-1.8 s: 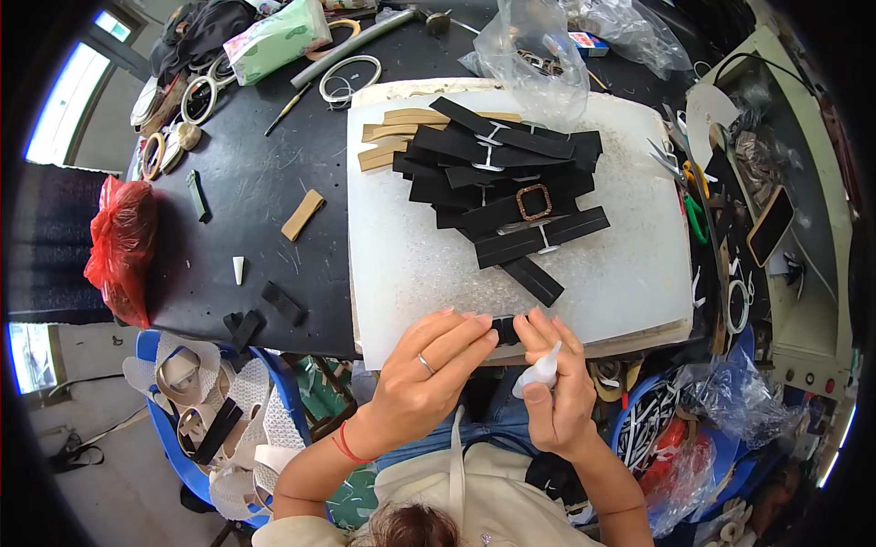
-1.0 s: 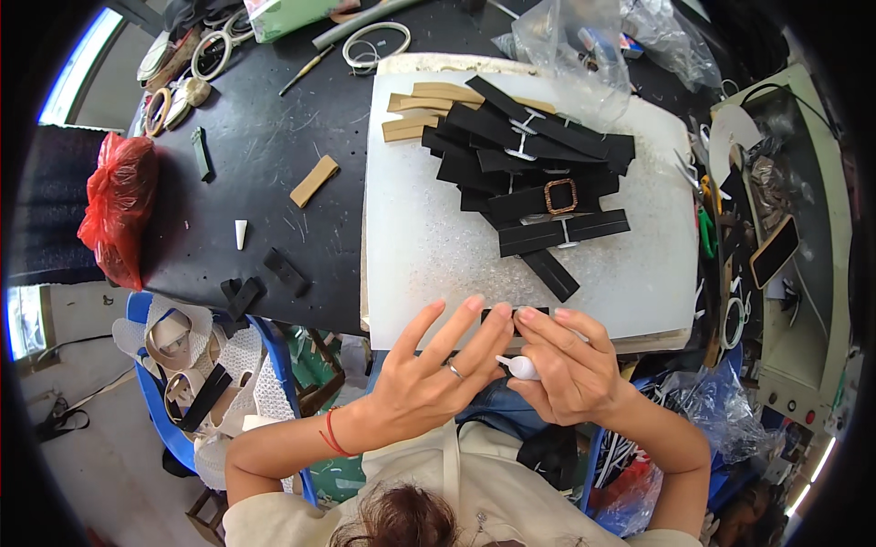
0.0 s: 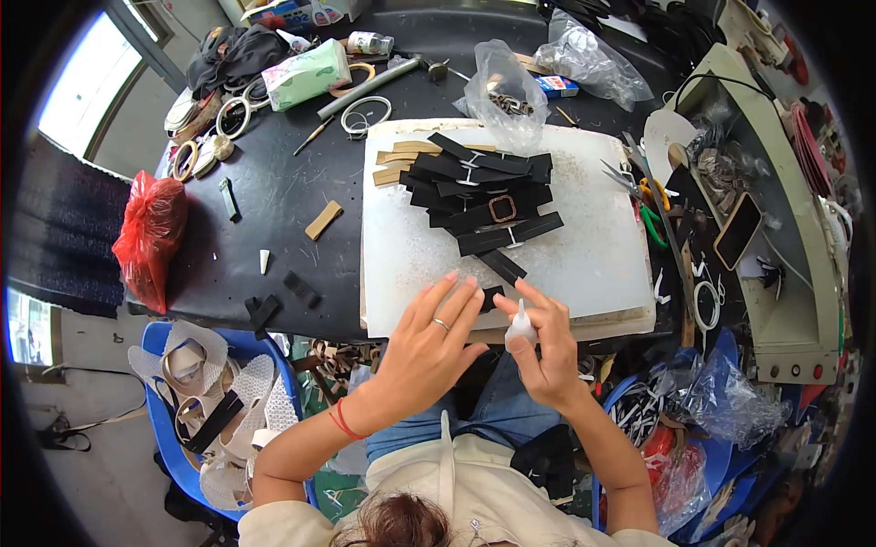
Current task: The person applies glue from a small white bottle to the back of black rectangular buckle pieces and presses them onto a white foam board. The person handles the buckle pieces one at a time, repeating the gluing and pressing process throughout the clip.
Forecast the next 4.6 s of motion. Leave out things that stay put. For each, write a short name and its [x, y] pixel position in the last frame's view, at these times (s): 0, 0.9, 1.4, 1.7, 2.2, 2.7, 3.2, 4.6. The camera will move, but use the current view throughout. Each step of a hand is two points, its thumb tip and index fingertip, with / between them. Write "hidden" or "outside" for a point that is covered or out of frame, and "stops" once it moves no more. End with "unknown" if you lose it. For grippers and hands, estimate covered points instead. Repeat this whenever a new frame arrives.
small white glue bottle: [520, 330] [527, 308] [518, 314] [540, 312] [555, 314] [512, 335] [517, 325] [506, 334]
black strap with square buckle: [489, 298] [480, 327] [467, 330] [309, 239] [282, 241] stops
black strap with square buckle: [512, 234] [512, 234] [512, 234] [512, 234] [509, 234] [446, 306] [485, 301] [490, 299]
left hand: [477, 350]/[480, 297] [449, 325]/[466, 305] [426, 314]/[456, 305] [294, 246]/[296, 236] [473, 268]/[488, 238] [418, 337]/[421, 312] [460, 339]/[474, 309] [462, 323]/[464, 301]
right hand: [505, 337]/[513, 310] [500, 318]/[507, 294] [489, 325]/[500, 299] [521, 317]/[527, 292] [546, 318]/[545, 293] [493, 344]/[503, 307] [496, 334]/[508, 301] [497, 351]/[511, 312]

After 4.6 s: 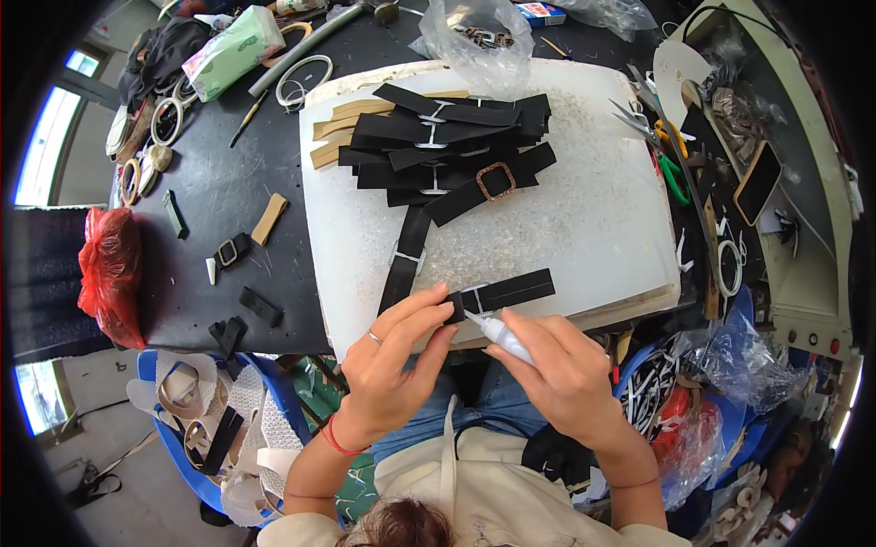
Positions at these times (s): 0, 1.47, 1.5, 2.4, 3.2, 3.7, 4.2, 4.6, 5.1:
small white glue bottle: [504, 336] [581, 317] [578, 317] [517, 328] [519, 309] [525, 309] [591, 296] [577, 307] [565, 334]
black strap with square buckle: [479, 299] [478, 300] [477, 301] [483, 298] [478, 291] [471, 300] [232, 246] [230, 254] [230, 254]
black strap with square buckle: [407, 257] [407, 257] [407, 257] [407, 257] [407, 257] [407, 257] [407, 257] [408, 248] [460, 313]
left hand: [448, 325]/[445, 304] [450, 327]/[451, 307] [450, 327]/[451, 307] [453, 334]/[469, 304] [472, 353]/[472, 295] [472, 344]/[475, 291] [235, 275]/[223, 260] [413, 296]/[394, 261] [430, 340]/[439, 311]
right hand: [494, 355]/[507, 310] [576, 329]/[578, 294] [573, 328]/[576, 294] [507, 340]/[510, 304] [510, 317]/[511, 294] [520, 316]/[516, 291] [602, 296]/[580, 271] [578, 312]/[569, 283] [543, 351]/[561, 312]

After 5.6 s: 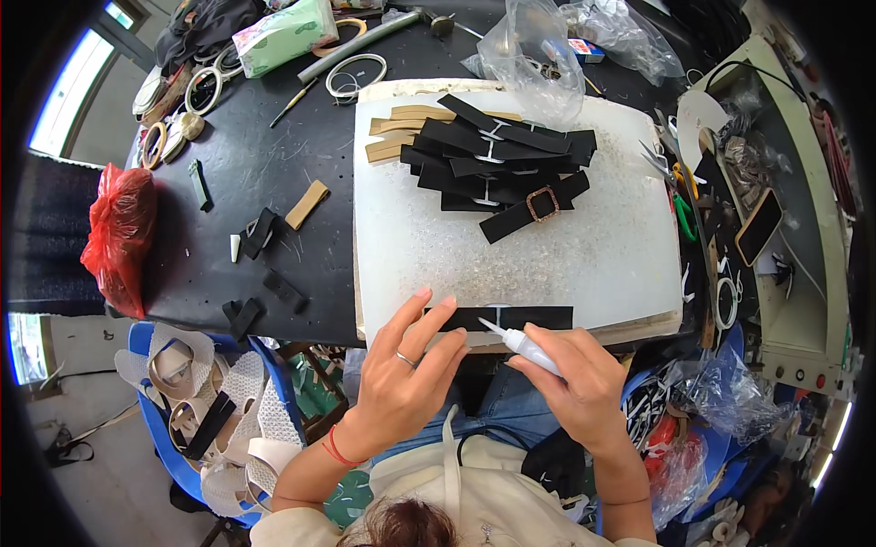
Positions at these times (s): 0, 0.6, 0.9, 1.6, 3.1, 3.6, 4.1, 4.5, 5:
small white glue bottle: [528, 349] [576, 353] [540, 348] [590, 351] [542, 356] [541, 356] [540, 350] [578, 342] [588, 340]
black strap with square buckle: [498, 319] [506, 320] [506, 320] [502, 316] [511, 316] [508, 317] [517, 310] [422, 293] [268, 229]
left hand: [456, 352]/[458, 335] [454, 354]/[466, 327] [453, 354]/[460, 324] [470, 383]/[427, 330] [470, 350]/[498, 324] [475, 367]/[493, 333] [485, 365]/[503, 319] [397, 323]/[409, 302] [431, 251]/[444, 233]
right hand: [514, 362]/[530, 325] [560, 369]/[580, 334] [528, 364]/[548, 329] [578, 355]/[594, 327] [518, 367]/[535, 337] [518, 366]/[534, 333] [520, 360]/[538, 334] [567, 350]/[575, 315] [575, 346]/[583, 320]

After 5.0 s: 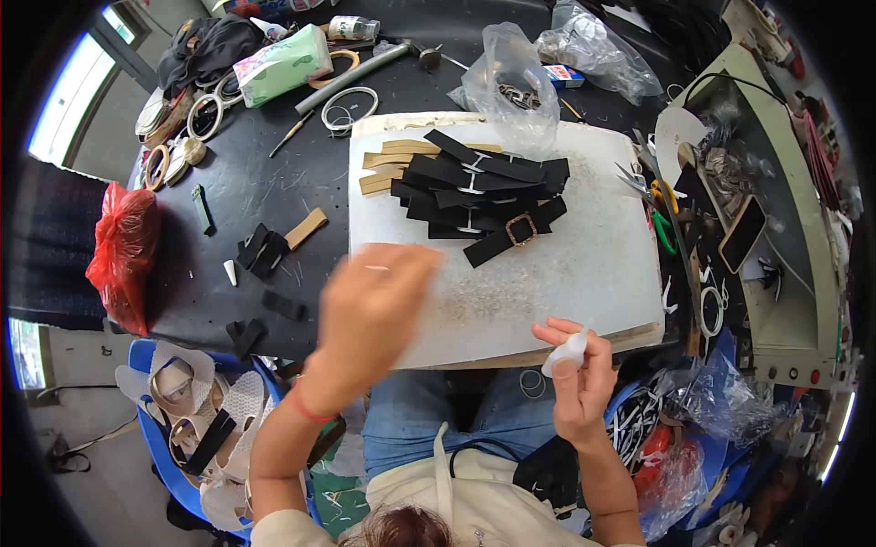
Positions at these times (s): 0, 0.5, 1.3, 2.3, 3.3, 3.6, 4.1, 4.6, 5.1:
small white glue bottle: [567, 353] [591, 359] [536, 338] [547, 352] [577, 329] [557, 332] [550, 373] [560, 344] [582, 330]
black strap with square buckle: [520, 230] [526, 262] [482, 320] [502, 326] [487, 327] [495, 328] [498, 323] stops
left hand: [418, 274]/[429, 258] [480, 288]/[507, 260] [465, 347]/[468, 325] [484, 322]/[494, 296] [466, 340]/[490, 302] [471, 327]/[474, 297] [493, 333]/[489, 325] [487, 339]/[474, 324] [488, 355]/[501, 311]
right hand: [554, 359]/[562, 334] [580, 364]/[590, 339] [514, 347]/[534, 314] [502, 350]/[507, 301] [527, 333]/[543, 283] [510, 324]/[526, 317] [504, 342]/[523, 332] [521, 321]/[535, 307] [546, 314]/[561, 294]

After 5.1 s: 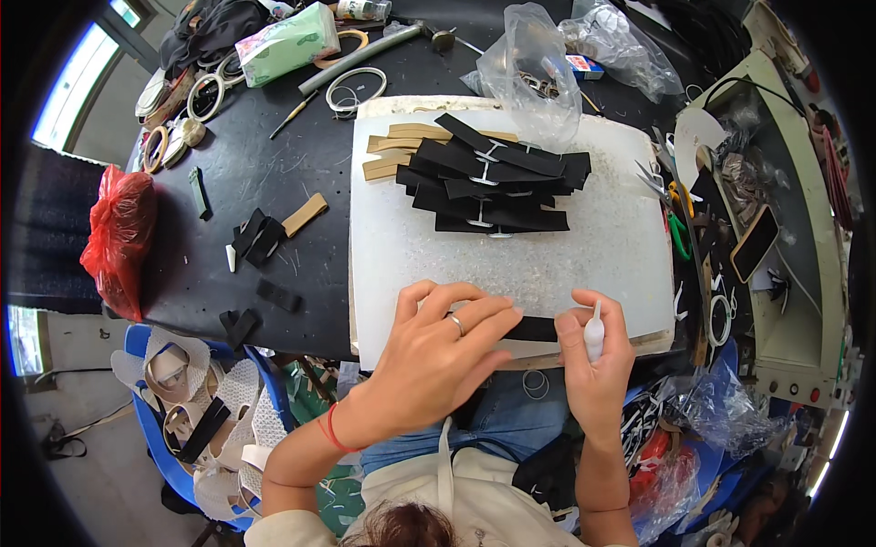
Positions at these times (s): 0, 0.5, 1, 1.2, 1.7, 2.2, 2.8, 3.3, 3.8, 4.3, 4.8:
small white glue bottle: [594, 335] [584, 348] [579, 376] [570, 346] [516, 340] [577, 328] [580, 353] [591, 371] [580, 358] [603, 349] [523, 348]
black strap with square buckle: [512, 328] [493, 332] [490, 303] [489, 302] [482, 312] [492, 328] [498, 334] [498, 343] [509, 323] [495, 314] [490, 316]
left hand: [496, 358]/[512, 313] [491, 352]/[503, 291] [426, 351]/[410, 303] [462, 346]/[459, 314] [464, 322]/[454, 296] [461, 313]/[490, 294] [482, 333]/[482, 317] [485, 362]/[490, 310] [500, 343]/[501, 279] [463, 354]/[462, 309] [453, 350]/[455, 333]
right hand: [557, 317]/[574, 296] [545, 327]/[565, 310] [532, 356]/[559, 329] [533, 324]/[547, 289] [494, 328]/[487, 289] [527, 326]/[524, 310] [515, 364]/[536, 304] [532, 352]/[540, 329] [530, 335]/[545, 315] [568, 356]/[594, 319] [513, 364]/[527, 326]

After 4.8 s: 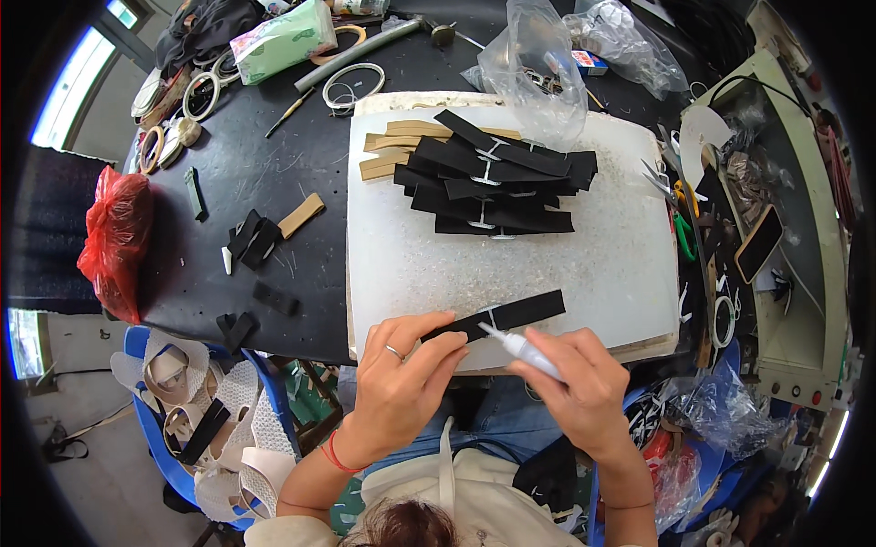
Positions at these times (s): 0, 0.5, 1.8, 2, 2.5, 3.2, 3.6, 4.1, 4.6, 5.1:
small white glue bottle: [527, 353] [518, 356] [567, 372] [533, 363] [527, 369] [514, 362] [521, 356] [564, 340] [550, 328] [589, 371]
black strap with square buckle: [493, 320] [492, 321] [497, 321] [502, 318] [500, 321] [505, 318] [505, 322] [347, 254] [241, 189] [256, 195]
black strap with square buckle: [493, 146] [493, 146] [493, 146] [493, 146] [493, 146] [493, 146] [493, 146] [493, 146] [493, 146] [508, 209]
left hand: [455, 355]/[458, 338] [454, 351]/[454, 330] [481, 394]/[462, 347] [465, 353]/[486, 323] [452, 348]/[482, 325] [460, 361]/[485, 331] [458, 359]/[481, 321] [350, 287]/[346, 265] [269, 202]/[263, 187] [447, 240]/[479, 208]
right hand: [516, 368]/[531, 330] [514, 374]/[529, 338] [556, 381]/[574, 351] [521, 371]/[538, 337] [522, 372]/[529, 342] [500, 368]/[517, 340] [497, 364]/[519, 334] [568, 340]/[565, 311] [548, 330]/[553, 308] [589, 375]/[594, 349]

